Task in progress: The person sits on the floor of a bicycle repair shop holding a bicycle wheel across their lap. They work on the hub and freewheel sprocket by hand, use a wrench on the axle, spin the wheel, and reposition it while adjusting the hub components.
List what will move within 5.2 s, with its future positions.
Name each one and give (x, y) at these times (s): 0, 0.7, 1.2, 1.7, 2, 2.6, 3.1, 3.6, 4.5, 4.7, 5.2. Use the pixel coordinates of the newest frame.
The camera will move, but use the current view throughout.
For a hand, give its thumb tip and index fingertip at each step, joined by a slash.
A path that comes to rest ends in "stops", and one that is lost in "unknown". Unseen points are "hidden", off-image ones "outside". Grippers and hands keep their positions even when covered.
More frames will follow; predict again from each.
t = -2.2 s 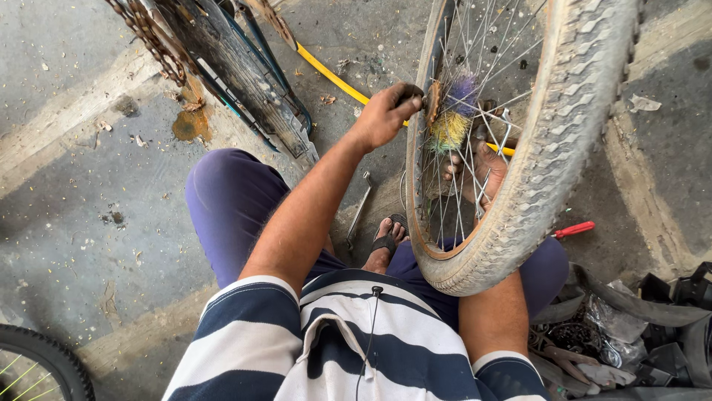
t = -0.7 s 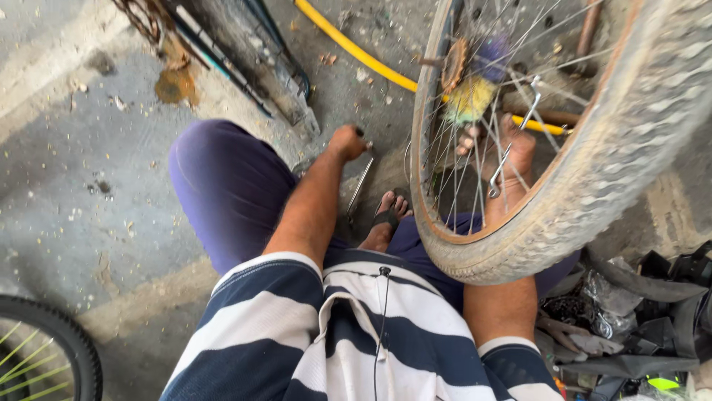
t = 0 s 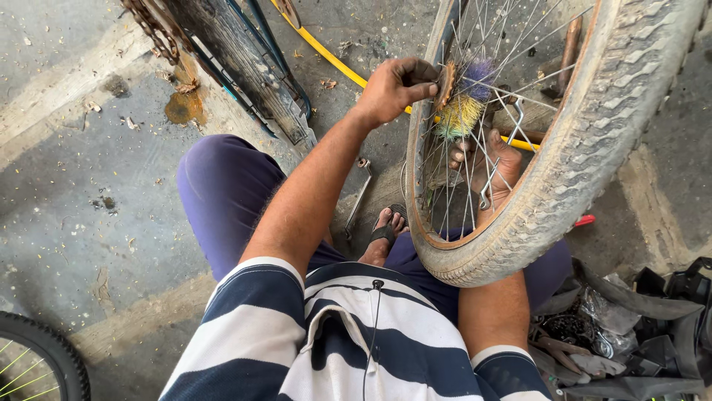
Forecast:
bicycle wheel with worn tyre: (523, 111) (515, 105) (518, 104) (517, 108) (515, 109) (481, 107) (435, 105) (444, 119) (490, 124) stops
silver offset ring wrench: (503, 151) (502, 148) (503, 147) (501, 149) (499, 151) (492, 137) (487, 126) (586, 112) outside (396, 46) (401, 65)
left hand: (435, 91)/(437, 79) (423, 87)/(423, 82) (416, 80)/(417, 80) (410, 83)/(409, 78) (399, 79)/(398, 68) (414, 57)/(418, 28) (449, 55)/outside (567, 56)/outside outside (399, 40)/(395, 41) (403, 52)/(413, 71)
right hand: (500, 130)/(473, 131) (496, 129)/(470, 131) (499, 128)/(469, 129) (497, 130)/(468, 130) (494, 131)/(467, 131) (477, 117)/(455, 118) (478, 116)/(467, 119) (569, 115)/(592, 90) (469, 199)/(561, 173) (465, 204)/(551, 178) (460, 220)/(546, 187)

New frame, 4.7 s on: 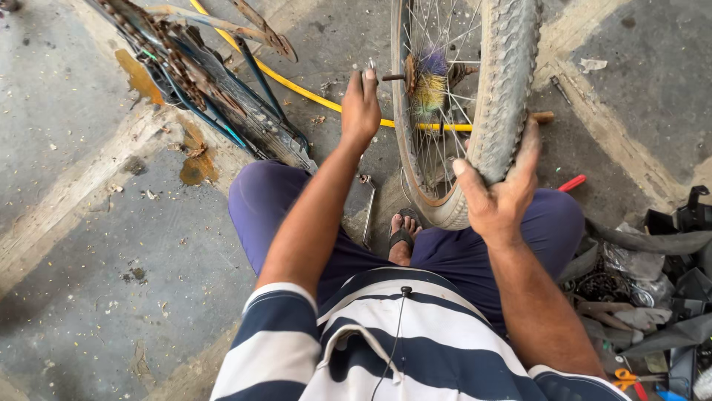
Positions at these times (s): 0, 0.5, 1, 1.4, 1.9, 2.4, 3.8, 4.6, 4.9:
bicycle wheel with worn tyre: (462, 91) (465, 93) (468, 94) (469, 98) (444, 153) (406, 160) (363, 97) (361, 106) (363, 109)
silver offset ring wrench: (370, 67) (377, 84) (396, 93) (402, 108) (380, 127) (358, 146) hidden hidden hidden
silver offset ring wrench: (369, 215) (369, 215) (369, 215) hidden hidden hidden (448, 104) (426, 91) (424, 90)
left hand: (373, 60)/(368, 65) (377, 72)/(388, 87) (403, 85)/(407, 92) (419, 109)/(423, 114) unknown
right hand: (463, 163)/(524, 120) (462, 175)/(522, 127) (460, 175)/(520, 128) (459, 171)/(514, 123) (439, 164)/(497, 117) (458, 129)/(457, 122) (438, 139)/(451, 115) (423, 132)/(439, 105) (416, 115)/(428, 98)

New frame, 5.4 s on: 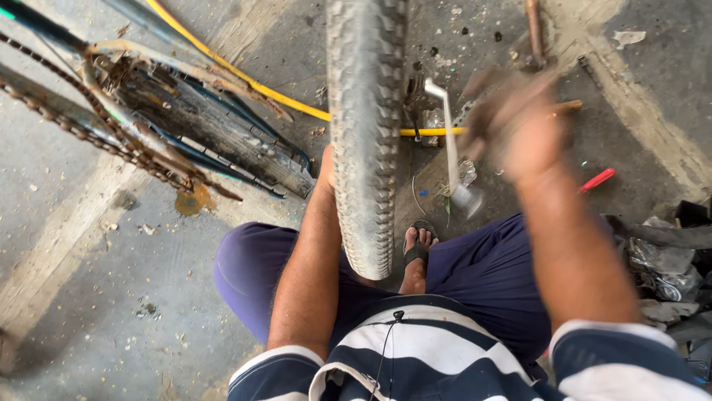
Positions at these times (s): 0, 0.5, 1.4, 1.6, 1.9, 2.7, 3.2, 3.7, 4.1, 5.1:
bicycle wheel with worn tyre: (366, 120) (361, 121) (368, 109) (366, 108) (384, 116) (370, 110) (363, 110) (368, 93) (360, 79) (351, 78)
silver offset ring wrench: (451, 145) (458, 145) (479, 74) (484, 57) (470, 33) (479, 54) (444, 144) (458, 45) (457, 47) outside
left hand: (357, 129)/(373, 125) (357, 125)/(371, 119) (364, 127)/(378, 124) (365, 128)/(378, 124) (374, 138)/(382, 129) (365, 124)/(378, 121) (356, 119)/(374, 114) (351, 117)/(386, 118) (345, 116)/(381, 114) (347, 113)/(375, 121)
right hand: (556, 65)/(473, 93) (504, 57)/(483, 113) (491, 58)/(453, 103) (546, 49)/(483, 84) (548, 30)/(486, 66) (560, 50)/(494, 75) (528, 37)/(470, 85) (523, 36)/(468, 79) (527, 43)/(465, 78) (488, 18)/(472, 29)

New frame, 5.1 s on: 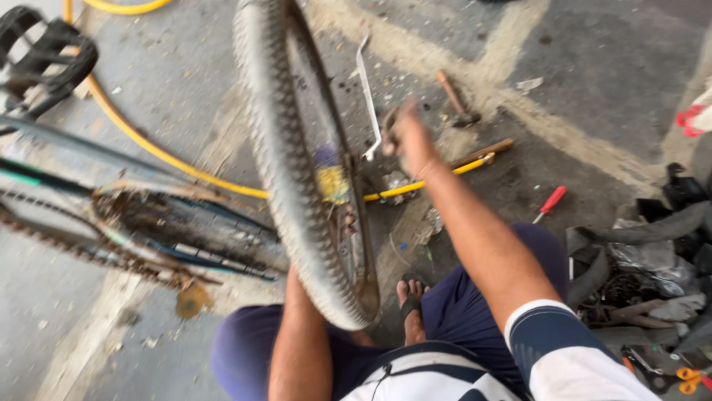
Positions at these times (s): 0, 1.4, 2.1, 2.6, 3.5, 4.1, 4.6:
bicycle wheel with worn tyre: (309, 167) (317, 180) (315, 186) (319, 189) (321, 192) (329, 190) (330, 191)
silver offset ring wrench: (367, 95) (391, 207) (376, 119) (382, 152) (387, 160) (381, 167) (407, 213)
left hand: (313, 195)/(338, 196) (308, 197)/(340, 191) (315, 194)/(340, 189) (311, 198)/(342, 192) (315, 201)/(343, 195) (328, 202)/(344, 196) (328, 202)/(342, 196)
right hand: (390, 106)/(387, 114) (391, 126)/(392, 166) (447, 95)/(415, 141) (394, 122)/(382, 158) (410, 122)/(394, 164) (364, 141)/(374, 148) (382, 191)/(398, 204)

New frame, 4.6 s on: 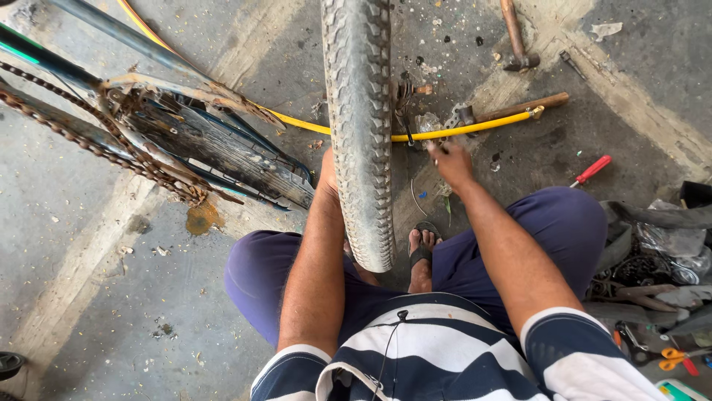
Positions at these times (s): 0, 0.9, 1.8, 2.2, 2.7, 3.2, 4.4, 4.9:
bicycle wheel with worn tyre: (359, 120) (359, 122) (365, 118) (368, 117) (355, 119) (350, 128) (358, 128) (435, 107)
silver offset ring wrench: (442, 156) (443, 183) stops
dark metal derailleur bracket: (405, 114) (404, 116) (406, 114) (407, 103) (420, 104) (424, 170) (419, 191) hidden
left hand: (356, 132)/(372, 128) (357, 133)/(371, 131) (360, 135)/(374, 132) (358, 132)/(373, 131) (354, 129)/(371, 125) (342, 129)/(376, 131) (353, 130)/(367, 129) (382, 119)/(395, 132)
right hand: (417, 129)/(430, 147) (422, 74)/(422, 73) (413, 101)/(421, 73) (389, 108)/(405, 78) (403, 99)/(427, 84) (411, 176)/(427, 155) (401, 179)/(409, 168) (422, 133)/(509, 16)

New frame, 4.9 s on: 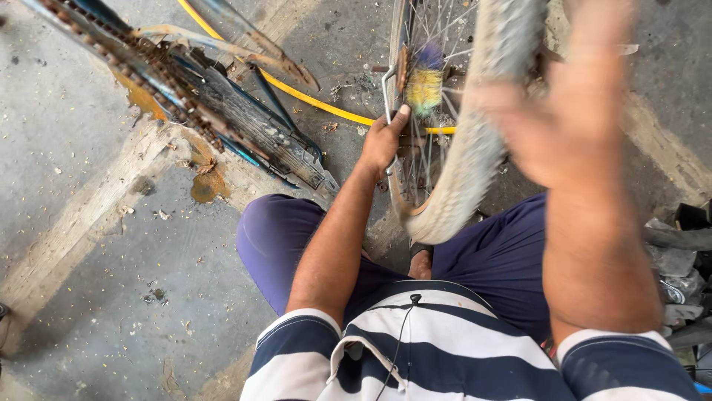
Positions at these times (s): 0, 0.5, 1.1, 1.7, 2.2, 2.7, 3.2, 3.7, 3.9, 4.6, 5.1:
bicycle wheel with worn tyre: (458, 100) (463, 116) (408, 152) (428, 147) (439, 141) (421, 142) (405, 150) (400, 149) (401, 150) (397, 148) (392, 149)
silver offset ring wrench: (387, 106) (338, 121) hidden hidden hidden (401, 208) stops
left hand: (405, 106)/(415, 121) (355, 122)/(346, 138) (424, 73)/(348, 4) (423, 117)/(387, 51) (442, 90)/(408, 32) (423, 81)/(391, 36) (413, 83)/(380, 57) (407, 83)/(375, 57) (411, 81)/(377, 59) (416, 82)/(383, 67) (406, 73)/(376, 62)
right hand: (473, 97)/outside (497, 99)/(550, 23) (393, 188)/(431, 138) (415, 107)/(411, 100) (422, 94)/(431, 98) (426, 108)/(435, 109) (434, 104)/(436, 98) (414, 105)/(416, 100) (419, 105)/(419, 105) (466, 97)/(464, 101) (492, 81)/(501, 77)

